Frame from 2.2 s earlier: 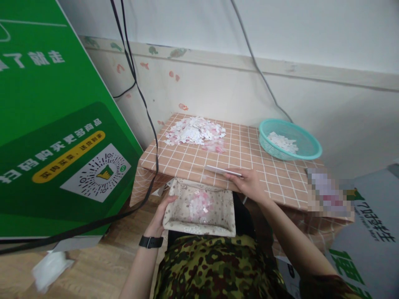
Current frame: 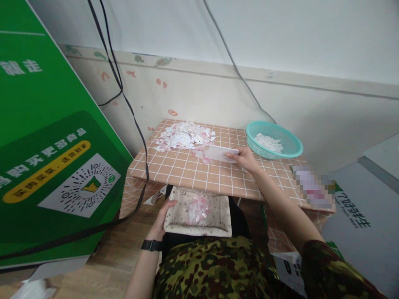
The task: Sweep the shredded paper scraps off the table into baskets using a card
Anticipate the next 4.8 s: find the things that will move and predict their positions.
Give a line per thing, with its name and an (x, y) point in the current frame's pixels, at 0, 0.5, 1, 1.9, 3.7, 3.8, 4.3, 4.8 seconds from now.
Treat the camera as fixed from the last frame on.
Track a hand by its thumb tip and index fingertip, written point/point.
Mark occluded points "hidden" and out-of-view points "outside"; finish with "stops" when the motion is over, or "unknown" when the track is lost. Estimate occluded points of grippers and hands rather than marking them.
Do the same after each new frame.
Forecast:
white card: hidden (214, 153) (210, 150) (232, 156) (228, 165) (232, 168) (216, 167) (228, 171)

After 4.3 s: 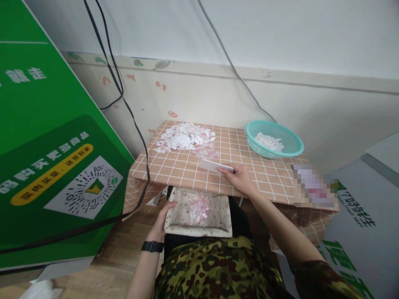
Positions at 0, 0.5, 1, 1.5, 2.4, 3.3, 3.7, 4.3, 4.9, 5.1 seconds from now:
white card: (216, 167) (228, 171) (233, 172) (214, 178) (217, 158) (232, 156) (232, 165) (213, 163) (229, 156) (226, 154)
right hand: (221, 169)/(218, 170) (233, 175)/(231, 174) (236, 176)/(236, 174) (220, 182)/(216, 179) (221, 160)/(220, 159) (238, 158)/(238, 161) (236, 167)/(236, 171) (217, 166)/(213, 164) (232, 159)/(233, 161) (231, 157)/(231, 158)

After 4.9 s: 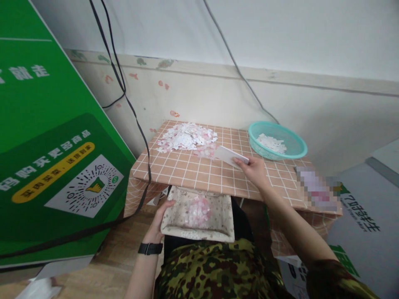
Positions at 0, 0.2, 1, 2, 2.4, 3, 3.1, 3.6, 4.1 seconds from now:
white card: (231, 157) (229, 155) (227, 154) (224, 159) (226, 160) (221, 160) (219, 158) (218, 164) (223, 181)
right hand: (235, 160)/(236, 162) (233, 158)/(233, 159) (232, 157)/(231, 157) (229, 160)/(231, 164) (231, 161)/(231, 163) (226, 161)/(225, 164) (223, 160)/(223, 161) (224, 167)/(222, 166) (228, 185)/(223, 184)

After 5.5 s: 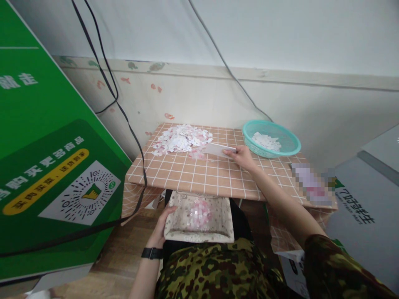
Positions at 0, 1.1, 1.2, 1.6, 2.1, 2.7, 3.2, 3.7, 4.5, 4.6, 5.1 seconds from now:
white card: (219, 150) (216, 155) (214, 154) (211, 157) (225, 164) (220, 192) (210, 180) (210, 163) (198, 151) (194, 152) (204, 153)
right hand: (224, 151)/(227, 156) (221, 155)/(224, 160) (219, 155)/(222, 160) (217, 157)/(220, 162) (230, 165)/(228, 164) (226, 195)/(220, 193) (217, 183)/(211, 180) (216, 166)/(215, 165) (202, 152)/(201, 151) (198, 152)/(197, 152) (207, 153)/(211, 156)

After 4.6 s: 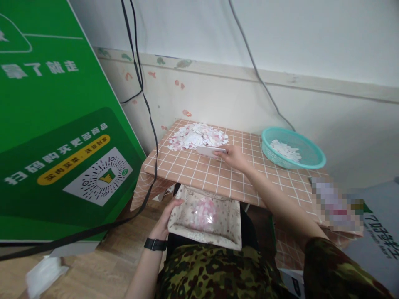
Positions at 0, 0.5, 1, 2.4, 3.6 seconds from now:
white card: (211, 151) (221, 153) (224, 155) (212, 155) (219, 184)
left hand: (183, 201)/(187, 200) (184, 201)/(189, 194) (184, 200)/(186, 191) (181, 201)/(186, 199) (180, 197)/(185, 195)
right hand: (216, 152)/(214, 152) (225, 154)/(227, 157) (228, 157)/(229, 159) (216, 157)/(214, 160) (224, 188)/(218, 184)

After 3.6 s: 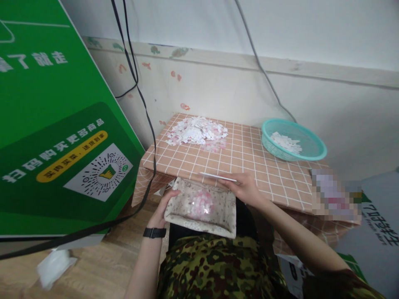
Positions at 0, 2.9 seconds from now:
white card: (218, 178) (224, 135)
right hand: (224, 181)/(217, 178) (230, 133)/(231, 138)

